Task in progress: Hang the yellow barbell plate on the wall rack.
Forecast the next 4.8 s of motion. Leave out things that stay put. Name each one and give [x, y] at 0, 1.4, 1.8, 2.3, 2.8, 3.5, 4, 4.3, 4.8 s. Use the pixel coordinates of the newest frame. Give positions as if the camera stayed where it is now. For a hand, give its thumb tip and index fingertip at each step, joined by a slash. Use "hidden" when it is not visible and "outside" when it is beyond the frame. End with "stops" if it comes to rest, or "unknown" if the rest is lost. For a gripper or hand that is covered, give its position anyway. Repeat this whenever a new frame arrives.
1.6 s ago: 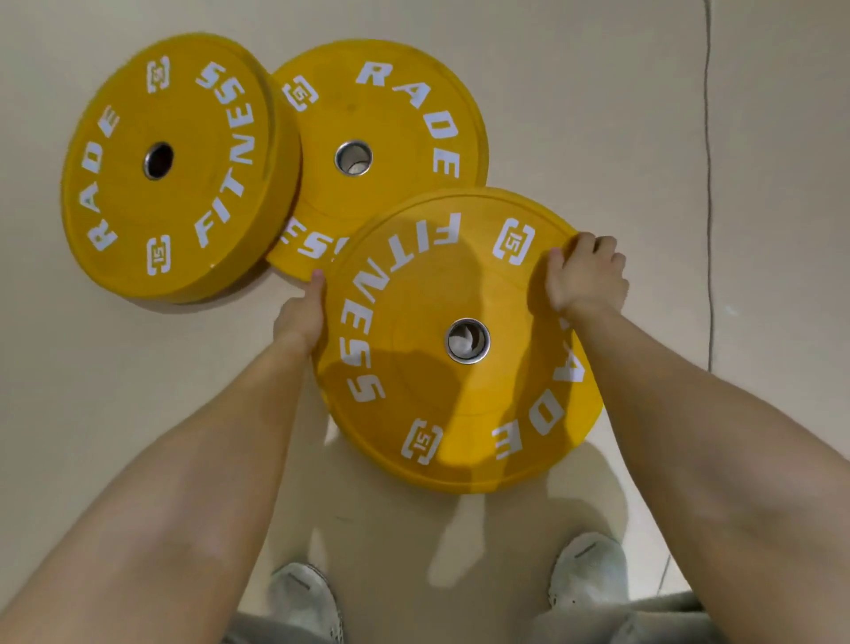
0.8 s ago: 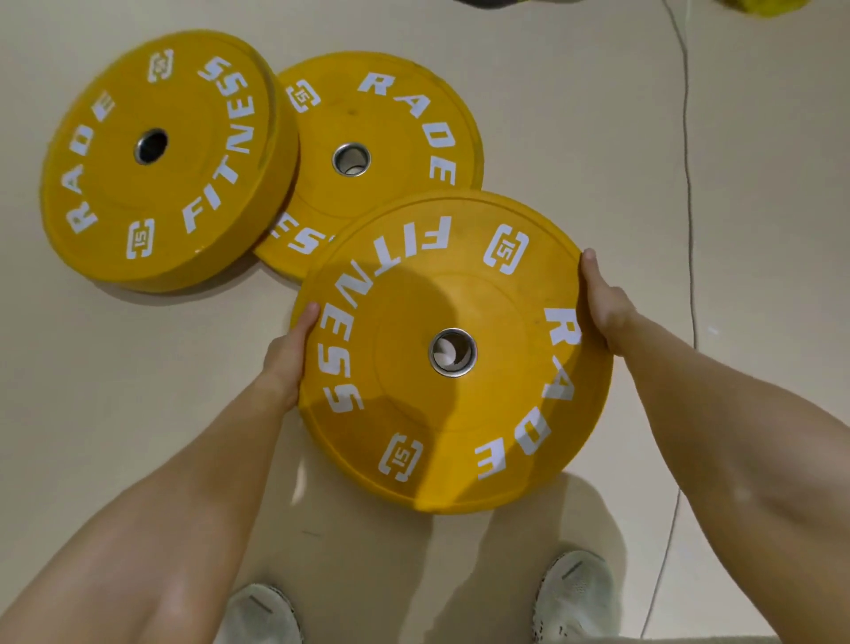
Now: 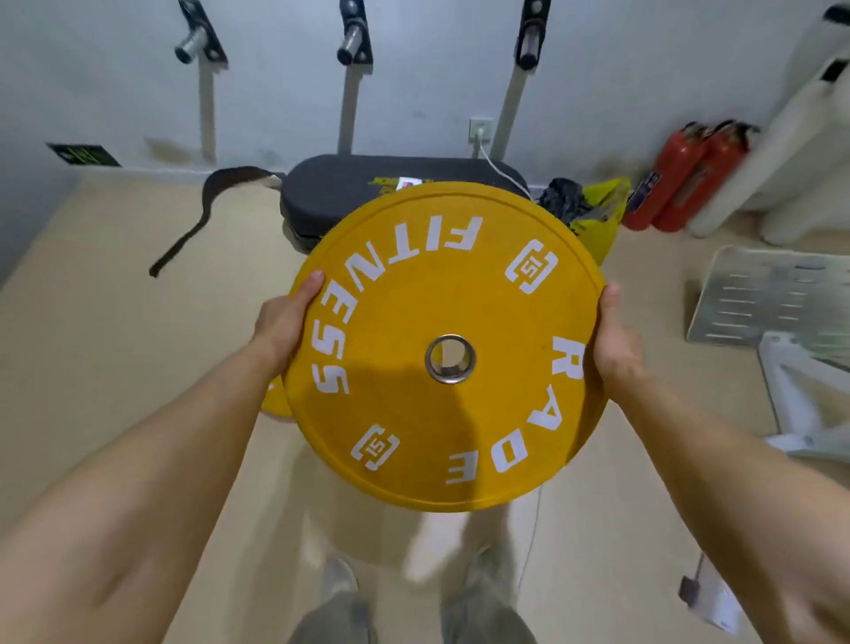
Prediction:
yellow 15 kg barbell plate: [449, 355] outside [549, 11] [532, 40] [533, 43] [533, 41] [536, 25] [535, 29] [537, 21]
left hand: [320, 267]/[329, 305] outside outside outside/[476, 12] outside/[473, 16] outside/[473, 10] outside/[461, 1] outside/[461, 5] [485, 3]/outside
right hand: [616, 278]/[594, 331] outside outside/[641, 2] outside/[607, 31] outside/[607, 31] [627, 19]/[605, 46] [625, 10]/[605, 31] [627, 15]/[626, 21] outside

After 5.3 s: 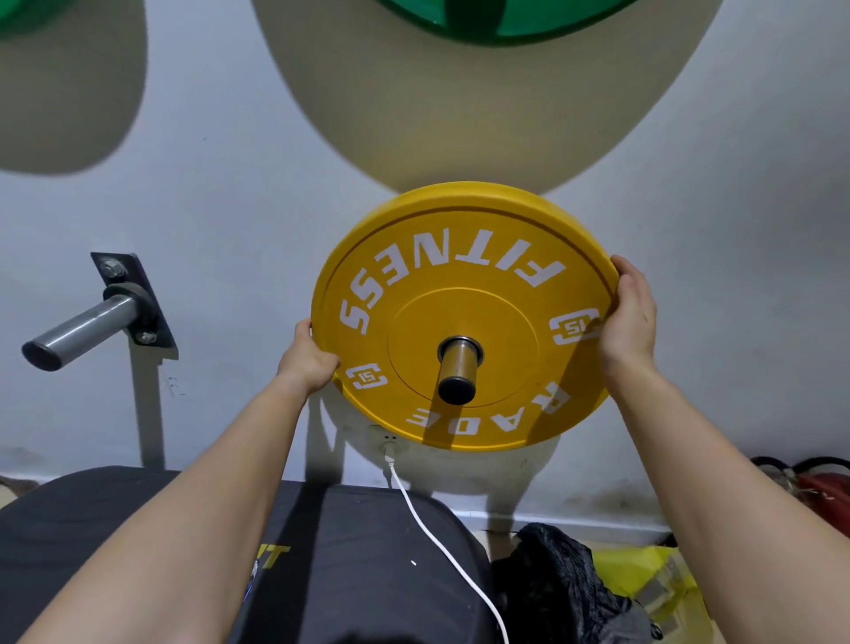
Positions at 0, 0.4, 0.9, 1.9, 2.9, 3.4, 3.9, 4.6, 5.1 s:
left hand: [336, 360]/[316, 322] [328, 323]/[319, 312] [325, 329]/[322, 333] [389, 316]/[330, 356] unknown
right hand: [628, 281]/[610, 264] [613, 313]/[627, 310] [588, 314]/[634, 314] [533, 308]/[588, 377] unknown

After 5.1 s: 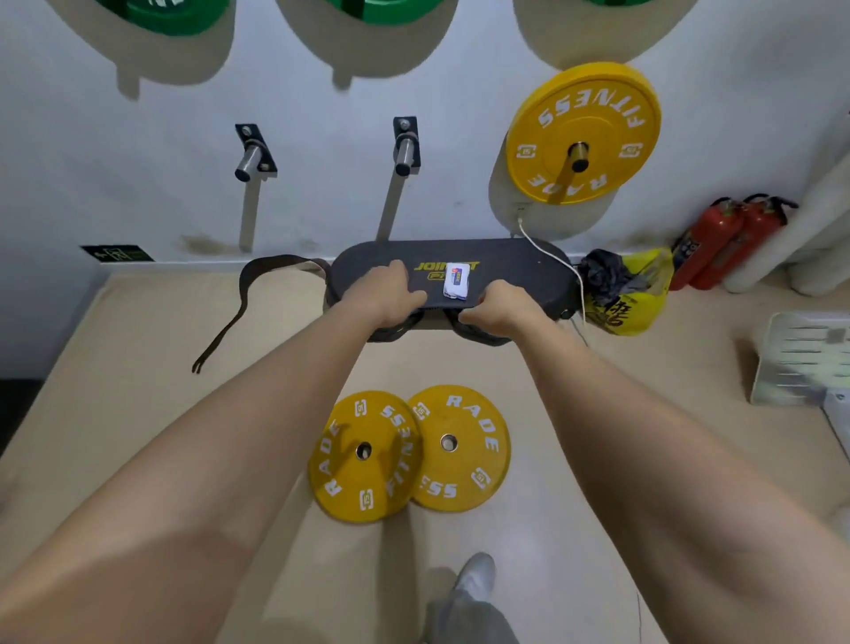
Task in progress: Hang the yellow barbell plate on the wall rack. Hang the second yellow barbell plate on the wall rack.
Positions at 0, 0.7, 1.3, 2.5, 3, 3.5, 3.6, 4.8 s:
yellow 15 kg barbell plate: [364, 453] [364, 453] [369, 461] [366, 462] [385, 405] [406, 394] [408, 390] [404, 404]
left hand: [423, 292]/[401, 282] [396, 384]/[385, 373] [369, 396]/[360, 391] [342, 391]/[341, 391] [327, 357]/[328, 366] [355, 347]/[360, 355] [355, 345]/[362, 358] [324, 387]/[338, 389]
right hand: [462, 316]/[483, 320] [424, 406]/[439, 404] [416, 424]/[430, 429] [395, 429]/[405, 440] [399, 398]/[415, 400] [424, 385]/[439, 385] [427, 379]/[439, 378] [422, 392]/[436, 397]

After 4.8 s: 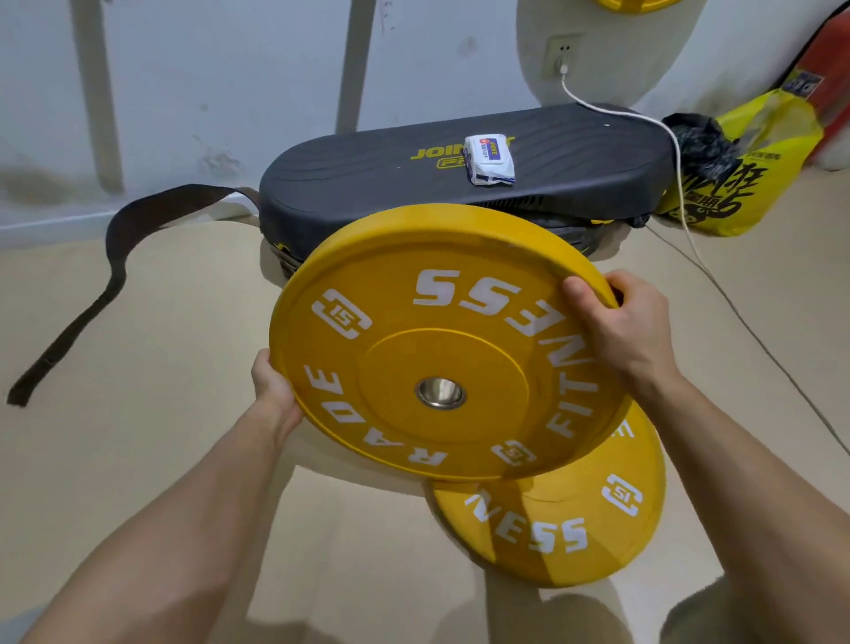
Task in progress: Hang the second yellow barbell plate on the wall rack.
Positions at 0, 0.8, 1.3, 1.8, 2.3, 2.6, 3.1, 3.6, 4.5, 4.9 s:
yellow 15 kg barbell plate: [446, 369] hidden outside outside outside outside outside outside outside outside

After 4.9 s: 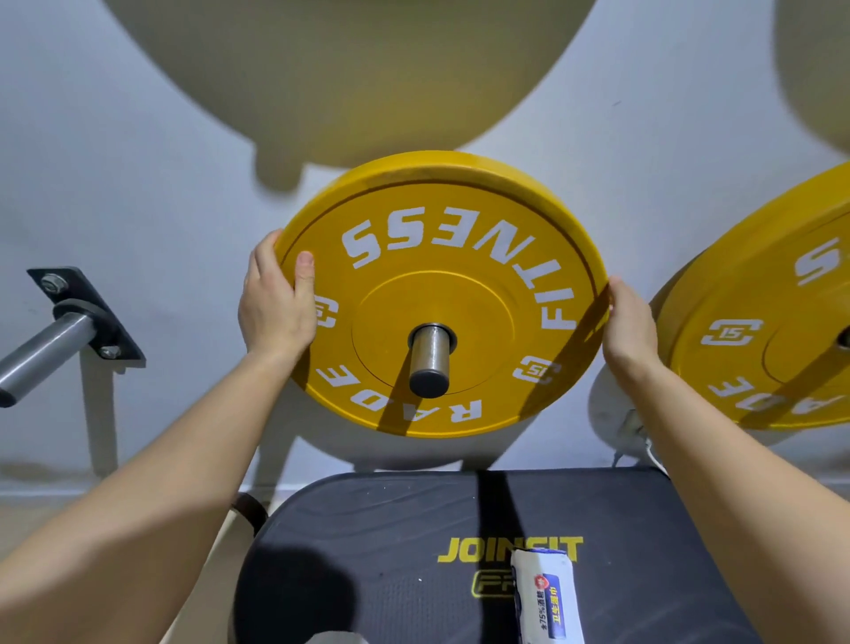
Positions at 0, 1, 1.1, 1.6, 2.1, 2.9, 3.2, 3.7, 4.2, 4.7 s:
left hand: [303, 251]/[277, 235] [330, 308]/[266, 288] [330, 308]/[267, 290] [331, 325]/[268, 322] [342, 325]/[271, 323] outside unknown
right hand: [616, 275]/[588, 293] [622, 273]/[577, 290] [622, 275]/[579, 290] [578, 289]/[614, 308] [554, 290]/[609, 312] outside unknown

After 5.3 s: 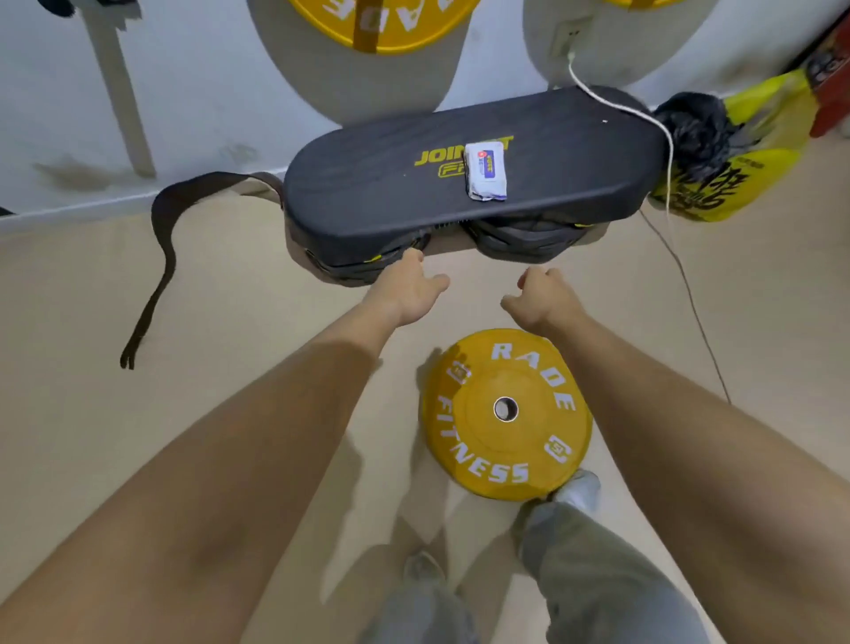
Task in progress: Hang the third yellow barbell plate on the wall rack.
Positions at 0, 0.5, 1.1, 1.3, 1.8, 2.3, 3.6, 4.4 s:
yellow 15 kg barbell plate: [506, 412] [506, 412] [503, 406] [504, 407] [518, 436] [609, 536] [652, 542] hidden
left hand: [442, 276]/[416, 260] [455, 334]/[441, 324] [444, 345]/[442, 354] [444, 345]/[440, 350] [442, 392]/[444, 392] [560, 426]/[536, 427] [480, 483]/[496, 476] outside
right hand: [505, 297]/[525, 284] [483, 341]/[489, 321] [464, 338]/[470, 334] [464, 342]/[473, 335] [477, 374]/[477, 364] [587, 426]/[583, 399] [702, 463]/[691, 461] [686, 376]/[676, 467]

